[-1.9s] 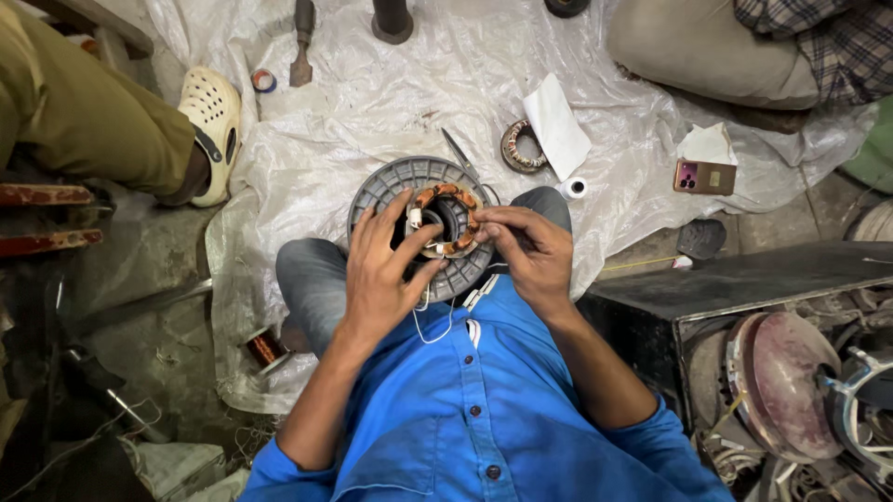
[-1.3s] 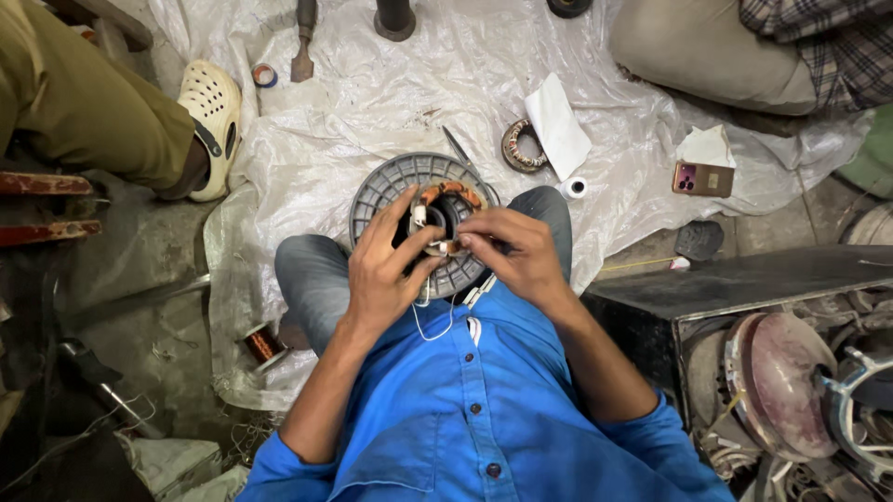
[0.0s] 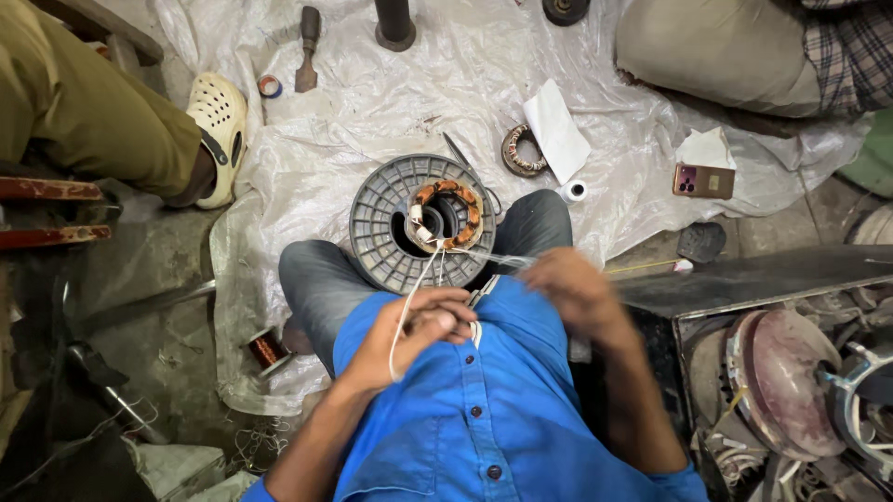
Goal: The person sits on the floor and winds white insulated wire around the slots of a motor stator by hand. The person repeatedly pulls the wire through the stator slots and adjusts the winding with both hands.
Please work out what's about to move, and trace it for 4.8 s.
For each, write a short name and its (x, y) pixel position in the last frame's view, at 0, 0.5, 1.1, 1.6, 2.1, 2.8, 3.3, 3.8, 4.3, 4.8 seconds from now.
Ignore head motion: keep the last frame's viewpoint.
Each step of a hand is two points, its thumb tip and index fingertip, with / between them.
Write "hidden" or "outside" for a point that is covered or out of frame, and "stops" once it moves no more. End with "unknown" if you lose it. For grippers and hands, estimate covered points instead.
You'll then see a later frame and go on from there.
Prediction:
white insulated wire: (416, 289) (447, 296) (442, 217) (443, 224) (434, 213) (426, 199) (429, 199) (473, 244) (485, 246) (456, 292)
left hand: (442, 321)/(460, 302) (438, 313)/(473, 325) (417, 145)/(411, 125) (351, 241)/(353, 234) (446, 261)/(437, 244) (446, 258)/(438, 244) (447, 260)/(446, 242) (445, 253)/(443, 236) stops
right hand: (545, 288)/(534, 279) (477, 294)/(467, 272) (461, 302)/(457, 288) (468, 308)/(465, 293) (457, 242)/(460, 231) (442, 219)/(442, 209) (453, 220)/(463, 196) (572, 253)/(565, 241) (488, 259)/(508, 227) (460, 337)/(465, 327)

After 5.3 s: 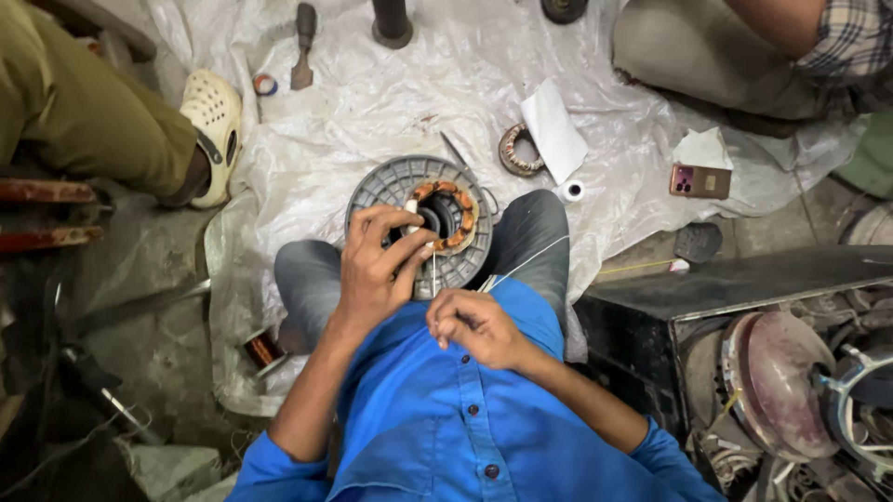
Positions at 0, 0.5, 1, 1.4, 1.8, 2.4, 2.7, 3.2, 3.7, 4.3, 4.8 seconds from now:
white insulated wire: (467, 290) (463, 316) (477, 292) (538, 254) (467, 273) (475, 317) (471, 309) (440, 324) (439, 327) (423, 337) (421, 340)
left hand: (430, 248)/(432, 233) (455, 311)/(459, 292) (455, 328)/(454, 313) (421, 300)/(416, 281) (470, 306)/(470, 284) (400, 371)/(398, 368) (413, 345)/(414, 325) (446, 288)/(452, 273) (447, 287)/(439, 275) (431, 262)/(421, 222) (432, 260)/(422, 218)
right hand: (442, 325)/(444, 332) (465, 360)/(468, 347) (524, 269)/(517, 264) (750, 200)/(749, 173) (487, 348)/(478, 271) (667, 199)/(674, 186) (592, 207)/(587, 190) (505, 262)/(495, 249) (479, 273)/(476, 262) (488, 219)/(488, 211) (463, 225)/(461, 216)

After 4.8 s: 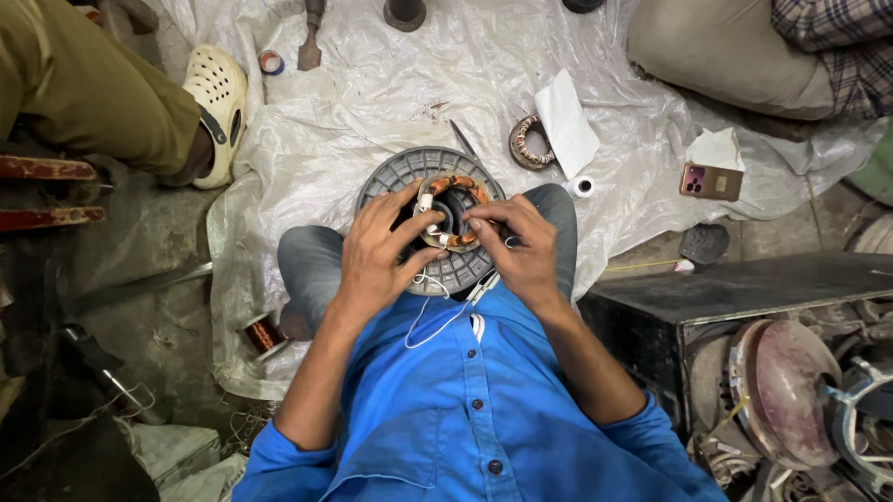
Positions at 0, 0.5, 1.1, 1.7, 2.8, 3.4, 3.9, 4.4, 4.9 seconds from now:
white insulated wire: (430, 335) (449, 312) (430, 294) (469, 241) (473, 214) (465, 204) (469, 200) (475, 215) (515, 245)
left hand: (443, 255)/(434, 211) (453, 301)/(448, 290) (481, 383)/(483, 371) (406, 303)/(437, 314) (438, 226)/(441, 201) (451, 250)/(444, 226) stops
right hand: (476, 220)/(473, 210) (482, 244)/(485, 220) (478, 318)/(458, 309) (744, 234)/(750, 235) (462, 269)/(465, 262) (461, 231)/(460, 222) (461, 222)/(468, 212) (490, 265)/(500, 254) (571, 238)/(594, 208)

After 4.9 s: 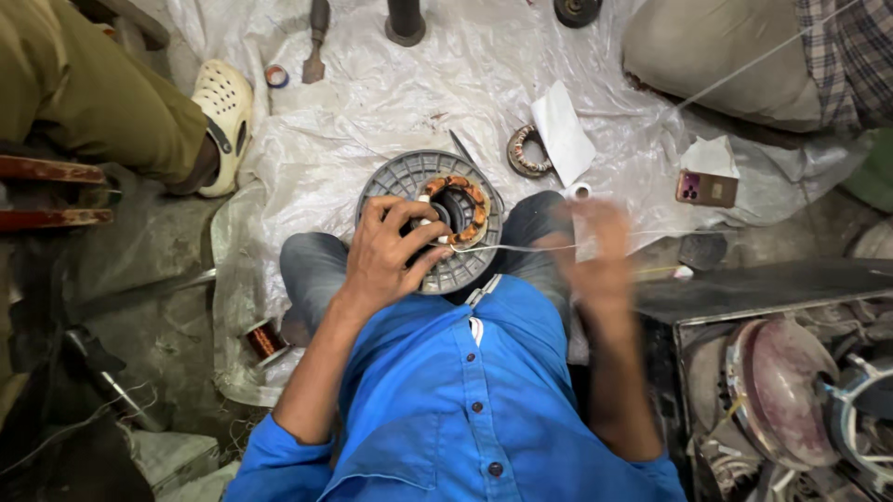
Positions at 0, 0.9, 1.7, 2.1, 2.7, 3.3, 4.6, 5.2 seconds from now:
white insulated wire: (509, 248) (448, 284) (443, 286) (485, 292) (538, 251) (521, 299) (453, 328) (452, 328)
left hand: (448, 253)/(442, 230) (445, 254)/(443, 230) (442, 256)/(455, 237) (453, 316)/(442, 302) (464, 300)/(452, 260) (438, 367)/(437, 360) (438, 245)/(427, 232) (435, 257)/(430, 227)
right hand: (564, 241)/(586, 211) (438, 312)/(440, 301) (433, 326)/(435, 311) (560, 265)/(556, 259) (527, 324)/(519, 255) (676, 199)/(679, 185) (489, 241)/(498, 234) (494, 232)/(499, 231)

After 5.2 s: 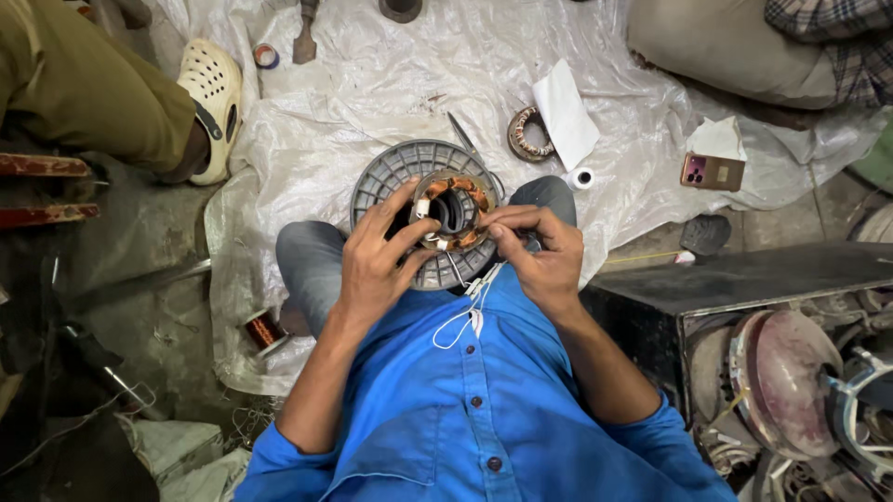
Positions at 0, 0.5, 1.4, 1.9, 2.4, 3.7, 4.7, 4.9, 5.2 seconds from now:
white insulated wire: (453, 326) (455, 327) (452, 279) (463, 238) (448, 253) (464, 197) (463, 214) stops
left hand: (436, 254)/(430, 223) (446, 256)/(440, 218) (487, 335)/(498, 335) (432, 311)/(467, 307) (441, 296)/(470, 289) (444, 247)/(439, 230) stops
right hand: (495, 228)/(501, 227) (466, 230)/(469, 218) (484, 296)/(474, 288) (651, 221)/(661, 229) (521, 236)/(530, 221) (455, 231)/(464, 223) (508, 251)/(512, 249) (554, 230)/(564, 221) (465, 268)/(477, 256)

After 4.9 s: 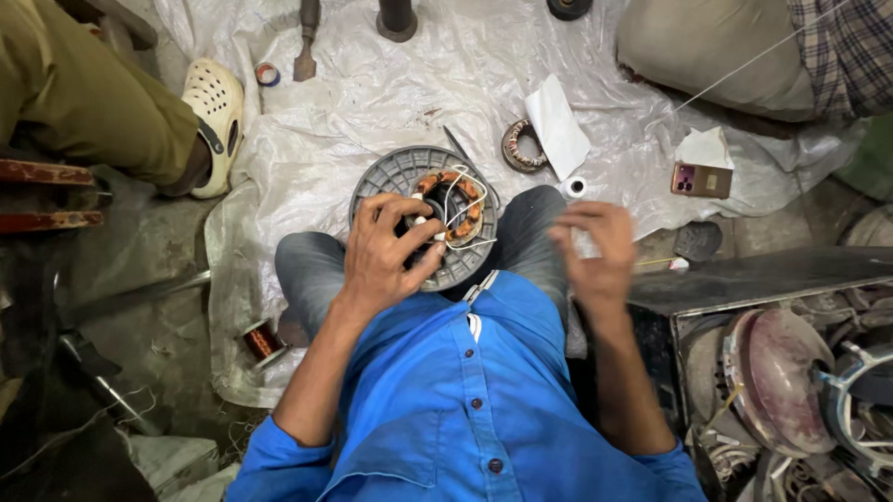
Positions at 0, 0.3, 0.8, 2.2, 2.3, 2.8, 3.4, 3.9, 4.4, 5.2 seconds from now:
white insulated wire: (465, 213) (462, 214) (542, 278) (436, 285) (439, 286) (472, 293) (483, 284) (482, 280) (516, 306) (453, 333)
left hand: (440, 247)/(439, 229) (441, 248)/(439, 228) (441, 243)/(439, 225) (433, 249)/(438, 231) (434, 249)/(445, 230) (448, 314)/(434, 306) (455, 311)/(442, 278) (487, 309)/(487, 299) (472, 354)/(475, 340) (428, 269)/(423, 255)
right hand: (550, 230)/(559, 221) (462, 268)/(474, 256) (698, 279)/(703, 298) (437, 325)/(436, 315) (437, 328)/(438, 318) (514, 273)/(509, 270) (655, 248)/(633, 261) (483, 333)/(470, 287) (685, 182)/(689, 168) (500, 245)/(502, 239)

